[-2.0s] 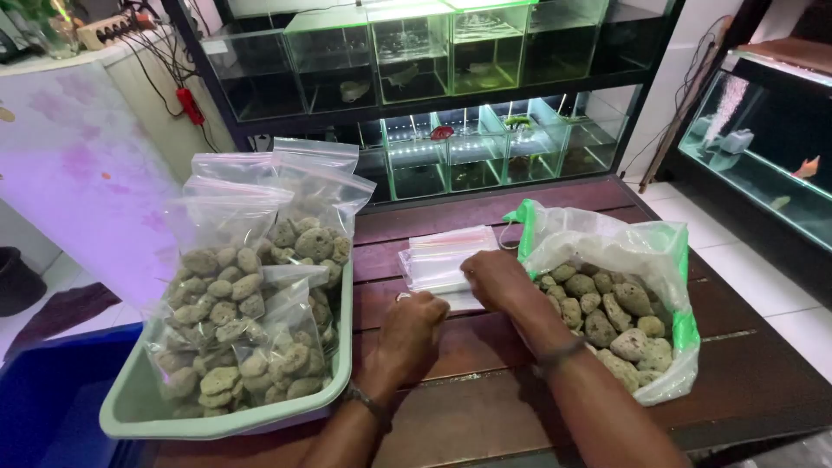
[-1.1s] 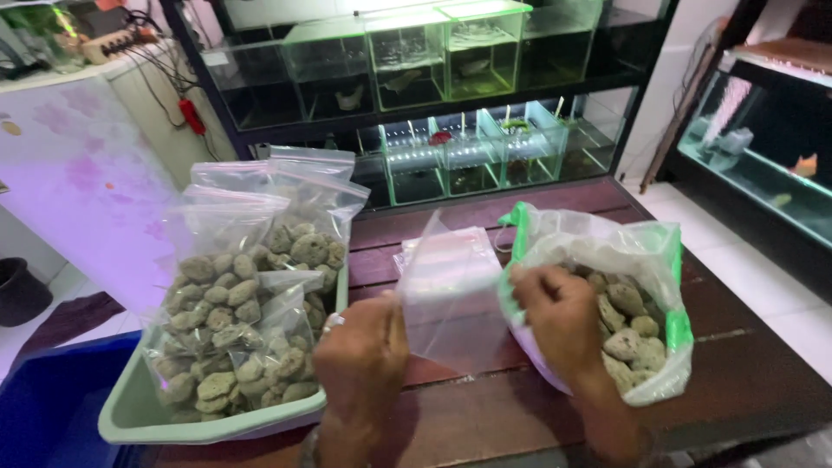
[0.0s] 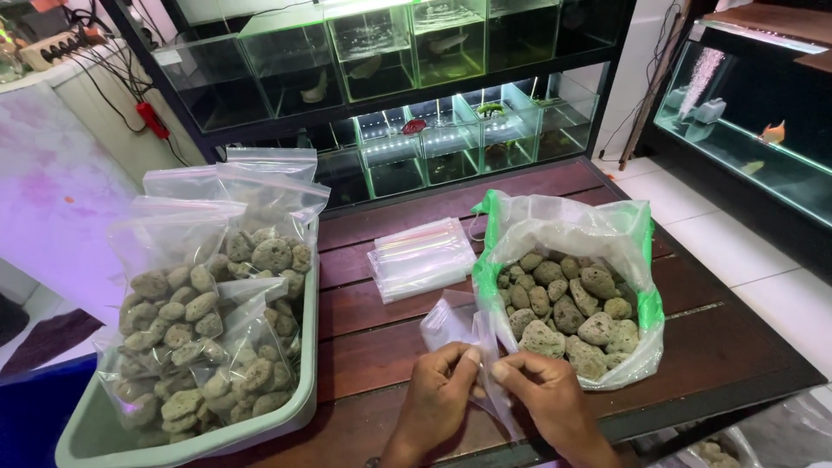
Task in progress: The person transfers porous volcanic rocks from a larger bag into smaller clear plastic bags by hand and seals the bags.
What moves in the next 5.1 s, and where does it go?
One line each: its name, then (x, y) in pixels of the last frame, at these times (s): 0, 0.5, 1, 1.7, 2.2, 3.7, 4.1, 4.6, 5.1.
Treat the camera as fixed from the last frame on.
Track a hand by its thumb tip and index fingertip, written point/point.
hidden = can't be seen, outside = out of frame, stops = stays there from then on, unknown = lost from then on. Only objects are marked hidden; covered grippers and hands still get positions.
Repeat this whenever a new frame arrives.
clear zip bag: (465, 344) (457, 337) (435, 329) (431, 344) (414, 361) (463, 392) (466, 394) (472, 400) (474, 399)
handful of porous rocks: hidden hidden hidden hidden hidden (551, 335) (557, 328) (517, 347) (514, 349)
left hand: (479, 351)/(483, 376) (494, 360)/(496, 364) (487, 352)/(481, 366) (459, 366)/(446, 389) (472, 389)/(452, 404) (494, 366)/(487, 355) (496, 370)/(489, 360) (497, 367)/(497, 357) (494, 370)/(482, 372)
right hand: (494, 369)/(493, 384) (484, 373)/(486, 365) (490, 354)/(491, 351) (502, 351)/(510, 346) (477, 386)/(480, 359) (547, 359)/(556, 312) (561, 356)/(562, 308) (538, 371)/(512, 324) (516, 358)/(509, 328)

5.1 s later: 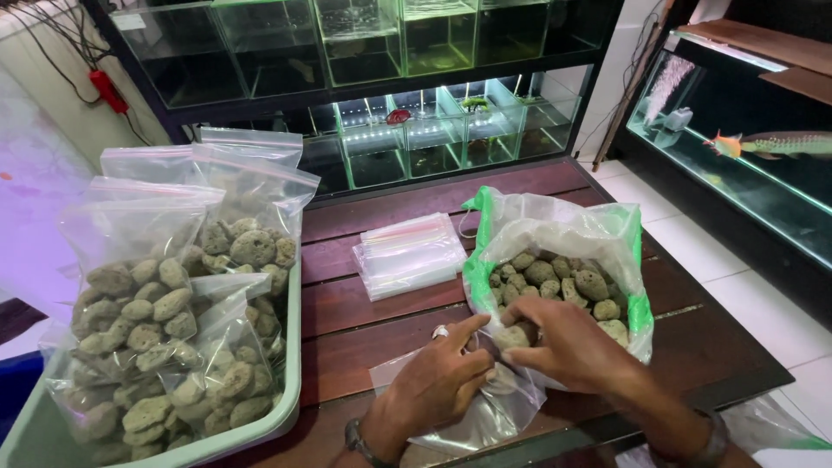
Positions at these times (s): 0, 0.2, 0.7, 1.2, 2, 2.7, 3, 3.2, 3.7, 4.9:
clear zip bag: (468, 403) (470, 405) (472, 402) (491, 373) (491, 366) (494, 367) (488, 376) (489, 377) (485, 367) (478, 361)
handful of porous rocks: (507, 351) (495, 367) (492, 368) (499, 370) (496, 371) (496, 371) (494, 374) (495, 373) (491, 372) hidden
handful of porous rocks: hidden hidden hidden hidden hidden (553, 275) (509, 321) (515, 320) (491, 326) hidden
left hand: (489, 373)/(477, 375) (487, 368)/(494, 353) (479, 373)/(477, 354) (474, 337)/(476, 325) (484, 350)/(486, 336) (479, 338)/(484, 333) (474, 343)/(481, 335) (481, 348)/(492, 334) (470, 330)/(475, 326) (473, 330)/(475, 323)
right hand: (509, 360)/(503, 329) (497, 343)/(494, 327) (518, 388)/(522, 386) (543, 351)/(548, 338) (510, 359)/(492, 319) (554, 315)/(541, 241) (525, 359)/(472, 315) (538, 338)/(483, 326) (514, 288)/(497, 282) (531, 281)/(515, 278)

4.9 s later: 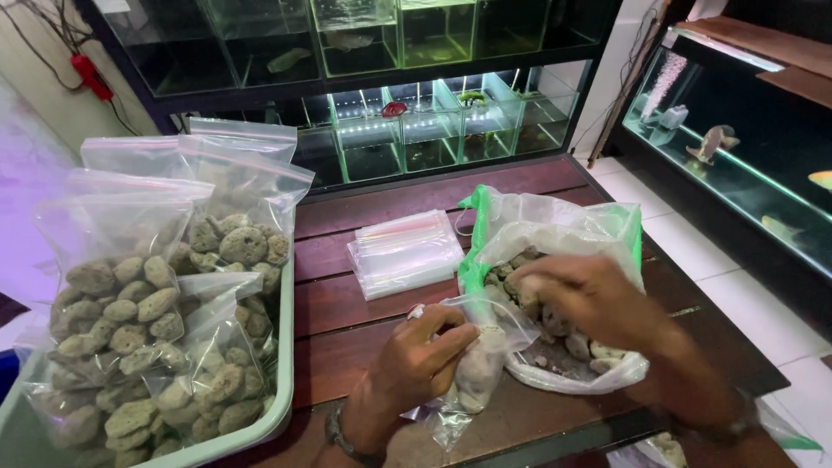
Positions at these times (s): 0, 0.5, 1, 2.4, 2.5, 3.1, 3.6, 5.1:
clear zip bag: (474, 368) (471, 369) (470, 370) (445, 370) (442, 370) (454, 329) (469, 354) (471, 358)
left hand: (470, 336)/(471, 329) (471, 332)/(471, 324) (472, 333)/(472, 329) (443, 304)/(430, 277) (430, 299)/(399, 271) (403, 262)/(409, 279) (468, 300)/(485, 264) (476, 303)/(483, 301)
right hand: (529, 285)/(513, 281) (546, 330)/(553, 290) (555, 328)/(571, 297) (493, 318)/(491, 318) (487, 311)/(482, 312) (510, 278)/(514, 286) (503, 288)/(500, 289) (523, 327)/(521, 295)

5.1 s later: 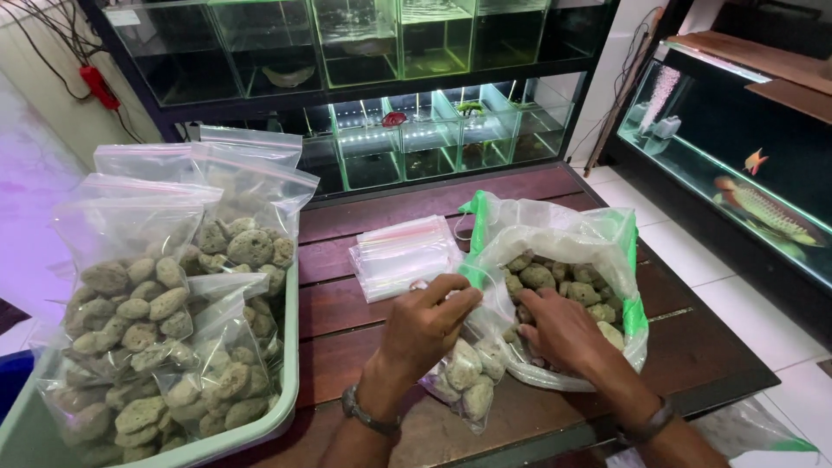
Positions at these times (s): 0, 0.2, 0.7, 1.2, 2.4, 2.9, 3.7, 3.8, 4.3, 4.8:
handful of porous rocks: hidden hidden hidden hidden hidden (531, 345) (491, 292) hidden hidden hidden
left hand: (476, 301)/(482, 299) (473, 305)/(480, 303) (481, 305)/(486, 299) (481, 302)/(489, 296) (462, 300)/(485, 294) (471, 299)/(483, 293) (476, 302)/(490, 297) (478, 302)/(489, 295) (450, 271)/(449, 268) (430, 278)/(431, 283)
right hand: (521, 328)/(518, 296) (518, 330)/(520, 298) (524, 326)/(530, 311) (521, 327)/(542, 332) (524, 265)/(519, 260) (529, 363)/(534, 362) (515, 282)/(510, 264) (498, 330)/(504, 277) (497, 312)/(490, 296) (465, 357)/(469, 311)

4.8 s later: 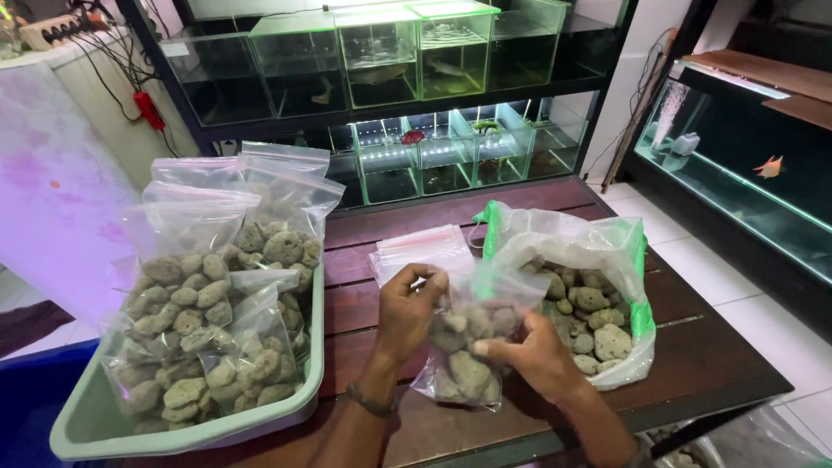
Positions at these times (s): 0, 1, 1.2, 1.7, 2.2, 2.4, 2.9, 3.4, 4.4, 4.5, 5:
clear zip bag: (473, 338) (467, 350) (466, 349) (465, 352) (465, 352) (465, 353) (467, 355) (467, 357) (472, 348) (474, 347) (463, 339)
left hand: (444, 276)/(445, 281) (431, 301)/(437, 301) (429, 302)/(437, 303) (433, 307)/(442, 307) (434, 306)/(440, 310) (453, 318)/(450, 306) (466, 311)/(450, 296) (474, 319)/(456, 289) (428, 297)/(407, 280) (430, 297)/(409, 280) (416, 294)/(399, 283)
right hand: (476, 351)/(480, 310) (527, 308)/(520, 304) (528, 307)/(523, 306) (511, 308)/(505, 305) (498, 314)/(495, 317) (498, 311)/(493, 314) (492, 317)/(488, 295) (482, 318)/(489, 317) (545, 309)/(551, 314) (549, 310)/(555, 317) (468, 386)/(480, 318)

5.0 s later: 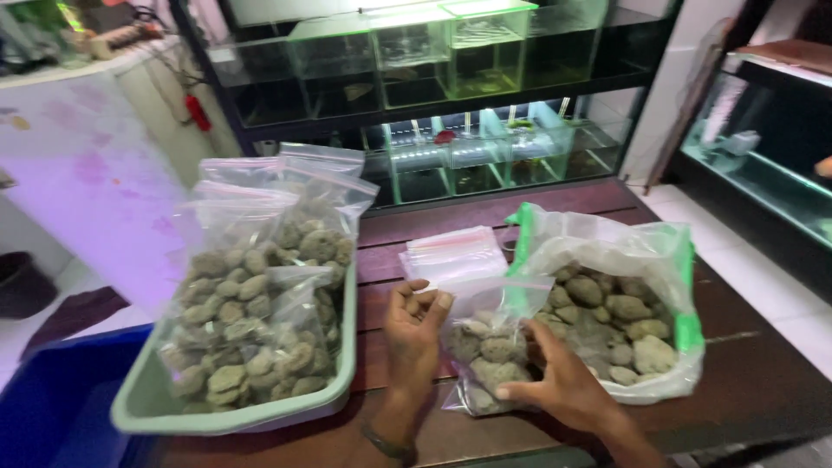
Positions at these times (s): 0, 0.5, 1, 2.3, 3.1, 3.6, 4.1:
clear zip bag: (491, 344) (493, 344) (345, 254) (303, 277) stops
left hand: (446, 297)/(428, 285) (487, 362)/(463, 326) (337, 298)/(288, 246) (378, 358)/(376, 322) (429, 283)/(419, 292) (431, 267)/(429, 266) (444, 270)/(444, 273)
right hand: (496, 392)/(510, 324) (484, 380)/(499, 332) (327, 332)/(350, 263) (553, 315)/(543, 300) (562, 371)/(572, 354) stops

